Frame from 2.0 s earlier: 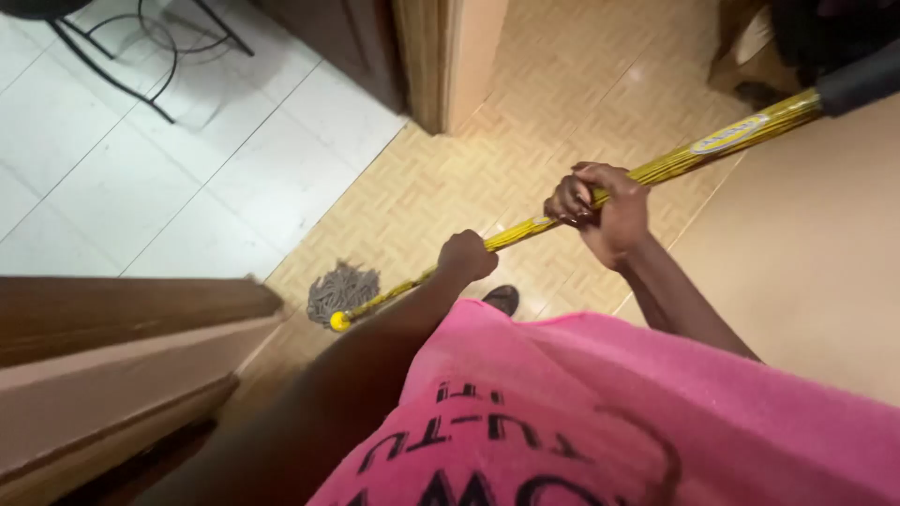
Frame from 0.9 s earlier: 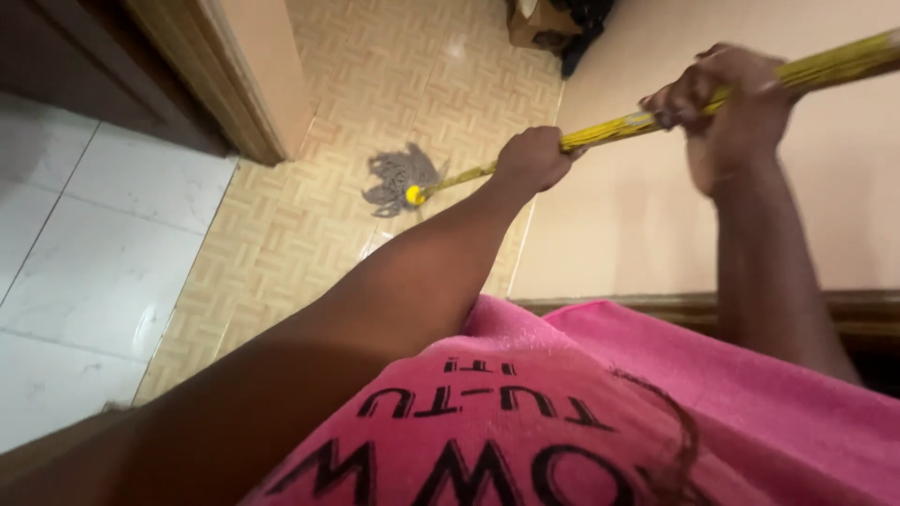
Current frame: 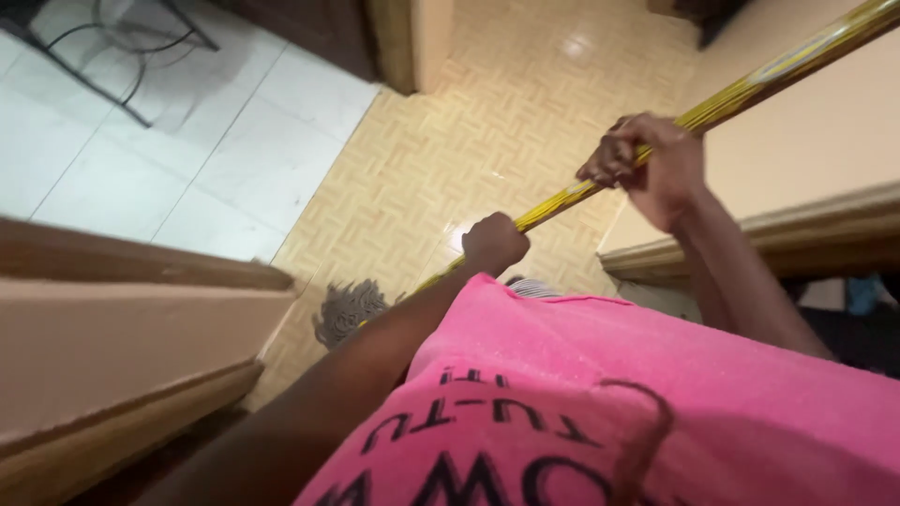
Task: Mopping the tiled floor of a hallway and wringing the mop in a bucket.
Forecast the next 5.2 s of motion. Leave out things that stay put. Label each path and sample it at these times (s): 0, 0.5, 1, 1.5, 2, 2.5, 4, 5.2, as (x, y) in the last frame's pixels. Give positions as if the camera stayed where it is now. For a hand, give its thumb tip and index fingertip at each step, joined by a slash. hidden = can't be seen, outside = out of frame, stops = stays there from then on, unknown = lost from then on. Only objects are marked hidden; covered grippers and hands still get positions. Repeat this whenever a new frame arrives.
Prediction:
yellow-handled string mop: (532, 219) (719, 204) (767, 230) (547, 272) (701, 245) (738, 310) (508, 376) outside
left hand: (518, 237)/(507, 236) (678, 212)/(672, 208) (726, 244)/(711, 233) (531, 291)/(515, 280) (656, 250)/(683, 229) (695, 302)/(693, 288) (495, 365)/(525, 360) outside
right hand: (625, 128)/(637, 151) (891, 183)/(876, 208) outside (619, 246)/(631, 258) (838, 211)/(835, 252) (864, 346)/(827, 373) (493, 437)/(474, 430) outside

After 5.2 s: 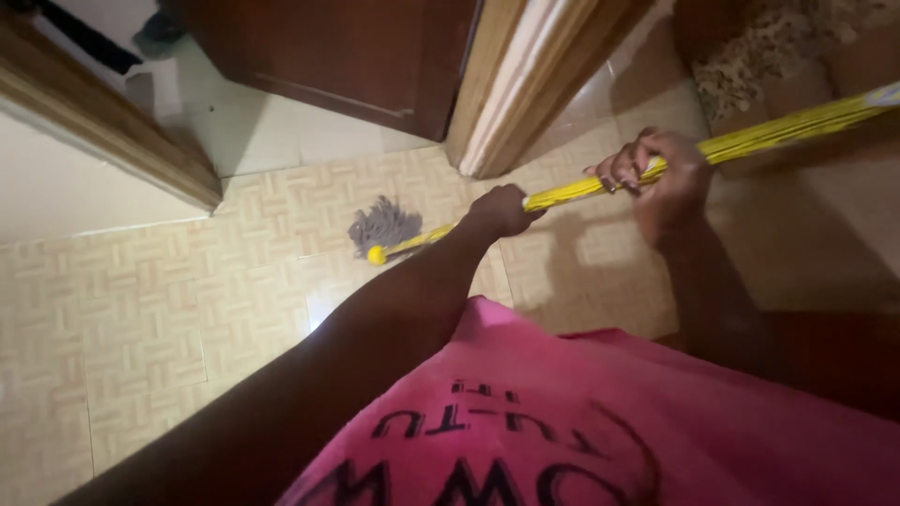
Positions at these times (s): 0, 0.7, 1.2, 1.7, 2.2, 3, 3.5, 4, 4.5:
yellow-handled string mop: (540, 201) (330, 259) (494, 158) (540, 182) (363, 264) (467, 100) (543, 98) (577, 164) (586, 315)
left hand: (547, 212)/(522, 206) (341, 271)/(335, 271) (484, 167)/(483, 157) (544, 195)/(524, 189) (368, 282)/(357, 280) (452, 118)/(439, 128) (516, 119)/(499, 127) (544, 181)/(529, 202) (541, 304)/(534, 322)
right hand: (654, 140)/(646, 166) (345, 196)/(369, 208) (547, 131)/(562, 156) (652, 98)/(650, 129) (384, 216)/(397, 225) (493, 1)/(514, 10) (590, 7)/(609, 10) (625, 93)/(640, 81) (641, 323)/(645, 307)

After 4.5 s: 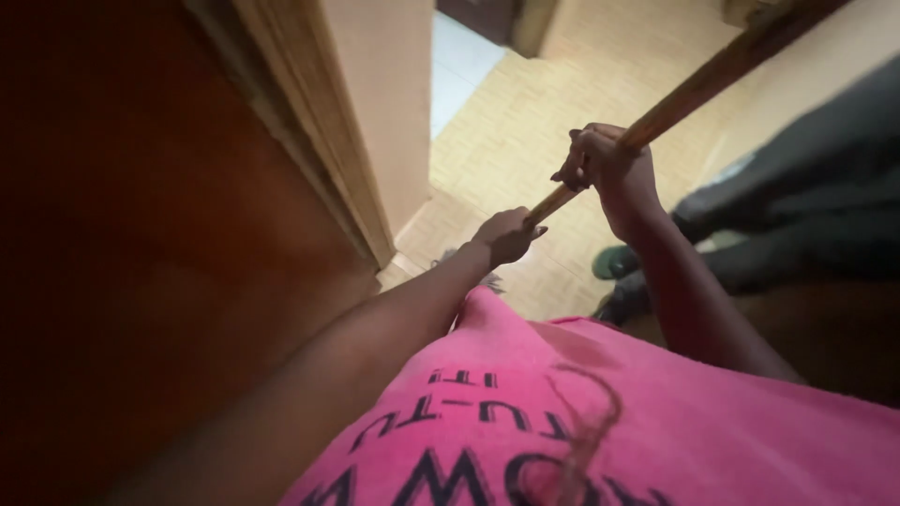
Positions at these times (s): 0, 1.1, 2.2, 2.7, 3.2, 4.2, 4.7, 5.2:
yellow-handled string mop: (543, 209) (527, 81) (549, 85) (647, 19) outside (659, 24) outside outside
left hand: (547, 227)/(527, 226) (527, 126)/(527, 115) (562, 113)/(541, 129) (616, 54)/(608, 72) (717, 37)/(703, 34) (621, 65)/(612, 80) (681, 27)/(668, 19) (784, 40)/(777, 42)
right hand: (580, 148)/(582, 166) outside/(544, 2) outside outside outside outside outside outside

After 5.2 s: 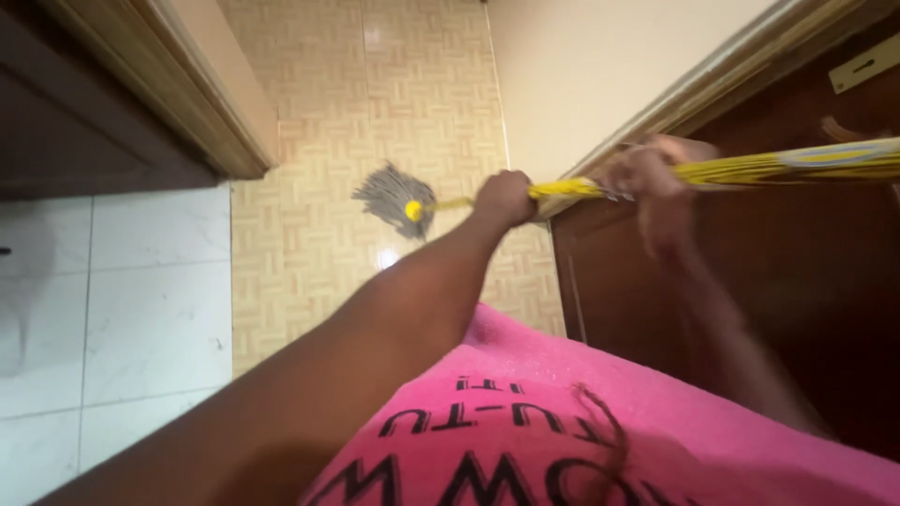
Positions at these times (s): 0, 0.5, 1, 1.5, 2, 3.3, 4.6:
yellow-handled string mop: (546, 190) (488, 226) (424, 288) (643, 377) outside outside outside
left hand: (529, 203)/(521, 197) (485, 245)/(468, 238) (408, 296)/(402, 273) (609, 350)/(597, 330) (732, 488)/(716, 469) outside outside
right hand: (633, 153)/(639, 184) (587, 162)/(603, 185) (487, 274)/(495, 290) (760, 452)/(762, 483) outside outside outside

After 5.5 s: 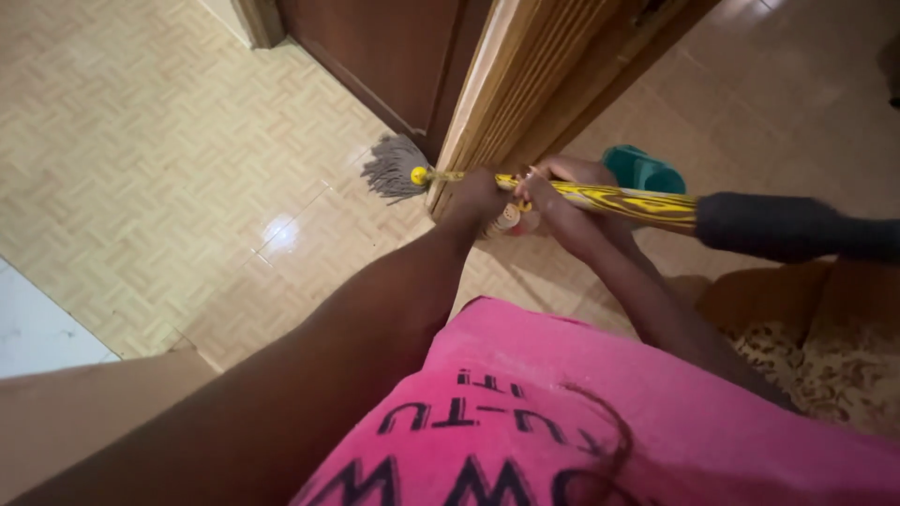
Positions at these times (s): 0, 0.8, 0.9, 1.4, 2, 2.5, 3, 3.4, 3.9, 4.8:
yellow-handled string mop: (505, 183) (534, 266) (504, 267) (553, 292) (501, 257) (502, 242) (506, 254) (513, 235) (489, 248) (527, 235)
left hand: (516, 192)/(501, 178) (516, 258)/(517, 257) (491, 253)/(492, 246) (537, 300)/(534, 292) (488, 259)/(486, 246) (500, 244)/(497, 228) (502, 257)/(494, 238) (514, 241)/(504, 227) (482, 257)/(475, 253) (511, 238)/(510, 237)
right hand: (527, 177)/(527, 194) (574, 295)/(564, 308) (523, 290)/(520, 292) (624, 322)/(610, 354) (522, 275)/(516, 285) (517, 250)/(514, 267) (521, 264)/(520, 286) (546, 242)/(534, 258) (569, 212)/(574, 244) (619, 197)/(639, 235)

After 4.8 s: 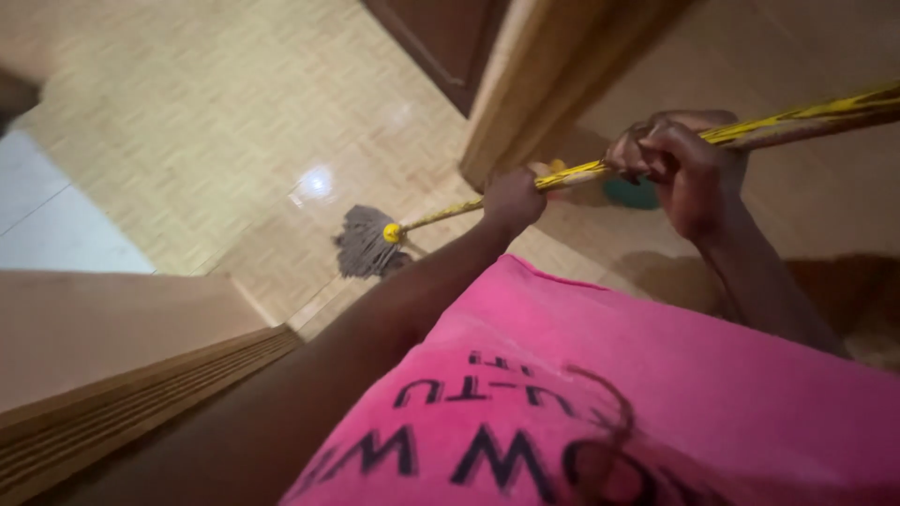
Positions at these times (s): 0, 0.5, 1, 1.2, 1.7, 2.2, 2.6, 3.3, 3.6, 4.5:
yellow-handled string mop: (553, 180) (649, 218) (514, 264) (496, 269) (627, 224) (645, 231) (512, 274) (685, 244) (723, 290) (762, 337)
left hand: (538, 189)/(536, 189) (617, 217)/(608, 210) (506, 264)/(484, 265) (479, 272)/(465, 271) (593, 219)/(587, 208) (624, 235)/(616, 229) (509, 289)/(491, 290) (650, 243)/(642, 233) (692, 285)/(674, 274) (713, 308)/(724, 312)
right hand: (657, 129)/(674, 172) (797, 202)/(801, 244) (600, 227)/(618, 248) (570, 234)/(593, 254) (772, 210)/(773, 246) (815, 193)/(815, 233) (598, 221)/(616, 244) (854, 241)/(846, 292) (899, 302)/(883, 339) outside

